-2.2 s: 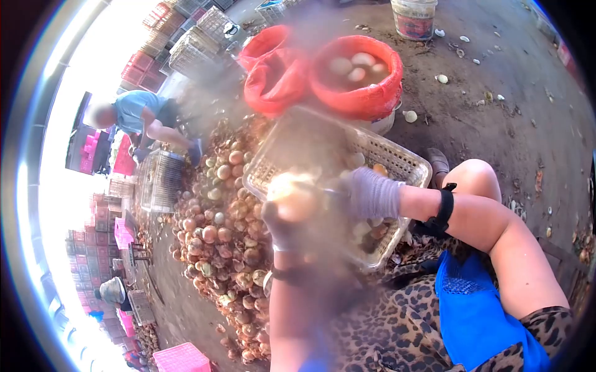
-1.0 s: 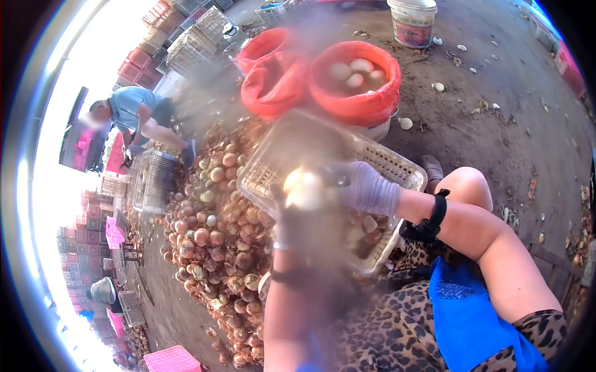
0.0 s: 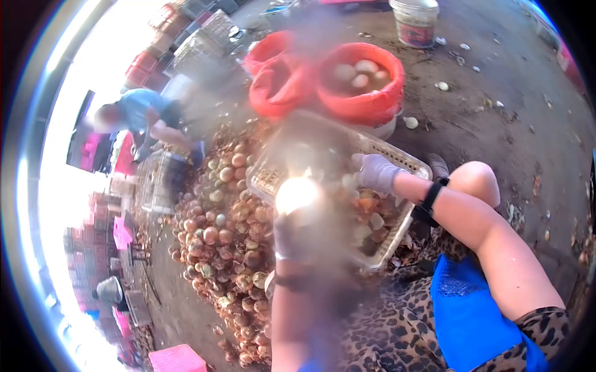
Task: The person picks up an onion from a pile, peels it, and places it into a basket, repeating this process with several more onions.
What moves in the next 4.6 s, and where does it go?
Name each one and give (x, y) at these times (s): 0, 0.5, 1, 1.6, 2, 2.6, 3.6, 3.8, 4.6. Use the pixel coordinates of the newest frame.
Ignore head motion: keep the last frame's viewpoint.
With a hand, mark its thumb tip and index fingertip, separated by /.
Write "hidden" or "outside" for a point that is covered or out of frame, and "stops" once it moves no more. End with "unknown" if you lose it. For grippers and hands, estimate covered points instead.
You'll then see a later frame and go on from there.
onion: (297, 196) (281, 179) (285, 176) (302, 171) (301, 172) (305, 188) (310, 184) (299, 181) (313, 181)
small knife: (352, 164) (307, 185) (338, 151) (342, 162) (341, 165) (346, 148) (349, 155) (333, 184) (353, 154)
left hand: (284, 208)/(316, 187) (296, 182)/(287, 166) (289, 180)/(289, 158) (305, 177)/(324, 157) (326, 170)/(319, 156) (297, 186)/(318, 164) (284, 181)/(322, 164) (270, 182)/(308, 164) (310, 180)/(336, 159)
right hand: (352, 183)/(347, 167) (323, 202)/(313, 170) (334, 171)/(318, 157) (329, 169)/(315, 166) (332, 167)/(332, 160) (345, 145)/(348, 142) (345, 157)/(342, 136) (344, 182)/(329, 156) (342, 163)/(338, 151)

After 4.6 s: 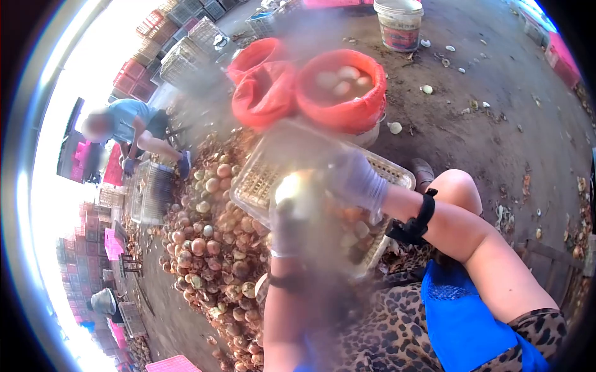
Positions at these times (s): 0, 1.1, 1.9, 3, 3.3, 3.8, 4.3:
onion: (296, 192) (318, 86) (364, 89) stops
small knife: (328, 168) (367, 152) (350, 193) (326, 192) (328, 203) (309, 204) (314, 203)
left hand: (281, 199)/(311, 175) (243, 137)/(268, 116) (275, 252)/(271, 252) (270, 213)/(279, 185) (269, 207)/(259, 176) (244, 211)/(278, 187) (250, 212)/(277, 190)
right hand: (317, 178)/(313, 166) (364, 157)/(361, 153) (348, 201)/(345, 193) (318, 208)/(313, 189) (326, 217)/(324, 209) (331, 210)/(330, 201) (333, 213)/(334, 209)

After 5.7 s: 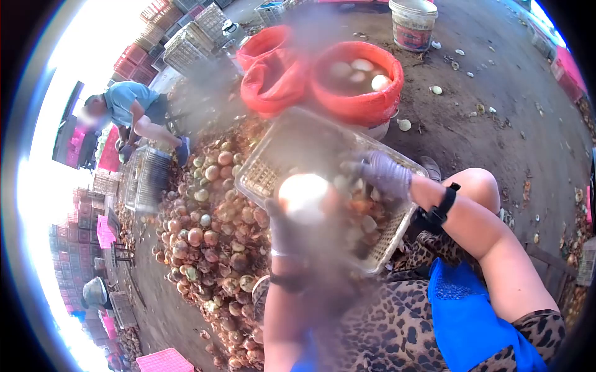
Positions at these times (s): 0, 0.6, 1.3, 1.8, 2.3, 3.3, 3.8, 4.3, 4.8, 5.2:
onion: (305, 197) (316, 179) (319, 192) (307, 188) (281, 193) (302, 196) (298, 194) (271, 178) (272, 169) (293, 166)
small knife: (350, 166) (328, 189) (339, 188) (322, 197) (345, 173) (318, 203) (350, 172) (301, 196) (328, 157) (329, 152)
left hand: (270, 201)/(309, 174) (298, 182)/(319, 177) (315, 202)/(324, 176) (296, 198)/(315, 176) (274, 209)/(293, 174) (293, 208)/(311, 183) (272, 204)/(311, 176) (267, 188)/(275, 169) (269, 183)/(277, 158) (305, 179)/(296, 153)
right hand: (344, 175)/(341, 168) (343, 190)/(330, 163) (360, 202)/(354, 180) (342, 204)/(333, 181) (356, 188)/(352, 174) (337, 211)/(315, 180) (351, 193)/(347, 176) (316, 209)/(311, 190) (317, 168)/(317, 158) (319, 164)/(317, 158)

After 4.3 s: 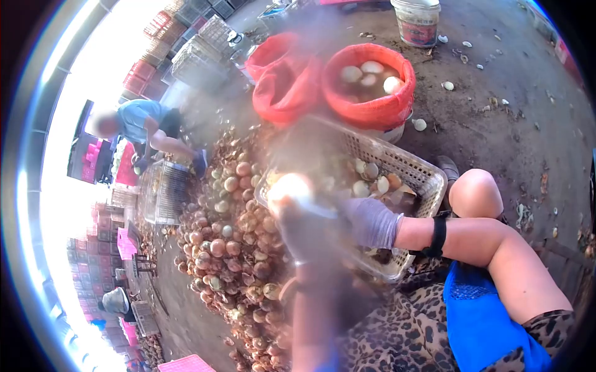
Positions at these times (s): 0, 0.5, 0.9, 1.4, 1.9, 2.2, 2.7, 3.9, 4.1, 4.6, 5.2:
onion: (291, 194) (291, 188) (311, 184) (297, 195) (316, 193) (302, 197) (334, 193) (333, 183) (334, 187) (331, 192) (319, 189)
small knife: (321, 211) (345, 170) (346, 166) (361, 154) (361, 154) (364, 153) (366, 159) (356, 189) (364, 173) (368, 174) (352, 186)
left hand: (287, 205)/(294, 184) (289, 202)/(294, 175) (324, 198)/(313, 170) (270, 213)/(306, 171) (305, 198)/(322, 170) (287, 195)/(322, 170) (301, 195)/(341, 174) (313, 192)/(348, 179) (326, 194)/(350, 176) (342, 206)/(332, 174) (291, 218)/(329, 175)
right hand: (336, 223)/(331, 204) (335, 182)/(335, 172) (337, 180)/(335, 173) (350, 175)/(349, 167) (349, 163)/(354, 164) (350, 170)/(350, 165) (357, 177)/(351, 163) (356, 196)/(343, 175) (357, 178)/(347, 168) (360, 179)/(361, 174) (355, 196)/(340, 170)

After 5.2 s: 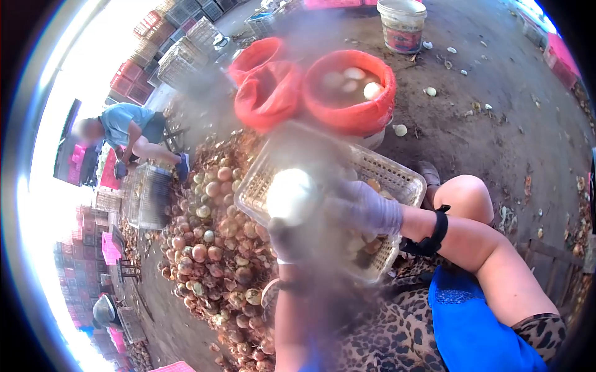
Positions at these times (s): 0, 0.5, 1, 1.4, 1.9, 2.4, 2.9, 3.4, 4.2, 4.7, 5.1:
onion: (292, 195) (297, 201) (303, 204) (311, 197) (304, 197) (308, 202) (305, 201) (296, 202) (315, 195) (299, 203) (303, 210)
small knife: (325, 193) (336, 156) (332, 170) (342, 162) (333, 189) (340, 199) (338, 172) (321, 172) (342, 166) (376, 123) (361, 181)
left hand: (264, 224)/(303, 181) (280, 237)/(315, 174) (292, 232)/(303, 182) (286, 206)/(327, 182) (295, 211)/(312, 178) (306, 220)/(311, 181) (306, 215)/(313, 183) (272, 217)/(310, 179) (294, 197)/(327, 181) (295, 212)/(309, 183) (342, 208)/(323, 170)
right hand: (328, 203)/(313, 177) (336, 178)/(322, 159) (335, 181)/(323, 178) (339, 180)/(334, 176) (336, 199)/(321, 177) (342, 199)/(328, 186) (335, 180)/(332, 184) (329, 183)/(315, 172) (345, 166)/(337, 174) (367, 138)/(366, 148) (366, 205)/(347, 192)

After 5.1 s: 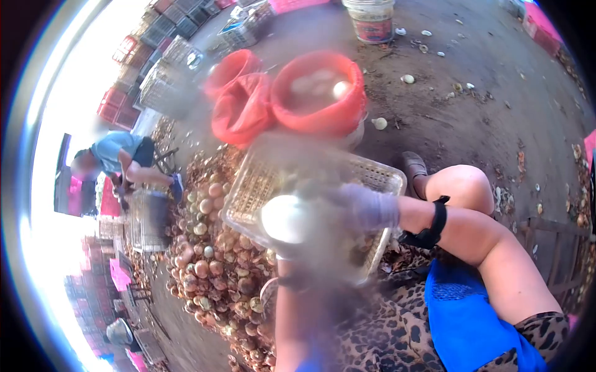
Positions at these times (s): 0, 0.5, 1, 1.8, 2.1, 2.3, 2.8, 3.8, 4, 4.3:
onion: (287, 219) (300, 142) (319, 101) stops
onion: hidden hidden hidden (245, 289) (243, 258) (257, 229) (248, 225) (255, 226) (259, 231) (261, 233)
small knife: (319, 193) (360, 135) (336, 197) (292, 246) (291, 243) (291, 240) (291, 233) (299, 223) (300, 226) (293, 228)
left hand: (301, 223)/(282, 187) (277, 148)/(316, 128) (218, 308)/(224, 302) (233, 285)/(239, 277) (222, 251)/(222, 250) (241, 240)/(230, 225) (226, 234)/(252, 206) (231, 240)/(262, 209) (253, 240)/(261, 209) (244, 243)/(270, 215)
right hand: (326, 216)/(307, 206) (369, 132)/(357, 128) (345, 207)/(342, 193) (298, 251)/(298, 247) (252, 263)/(246, 244) (272, 237)/(267, 221) (300, 247)/(296, 240) (321, 233)/(324, 234) (314, 240)/(321, 234) (321, 233)/(325, 229)

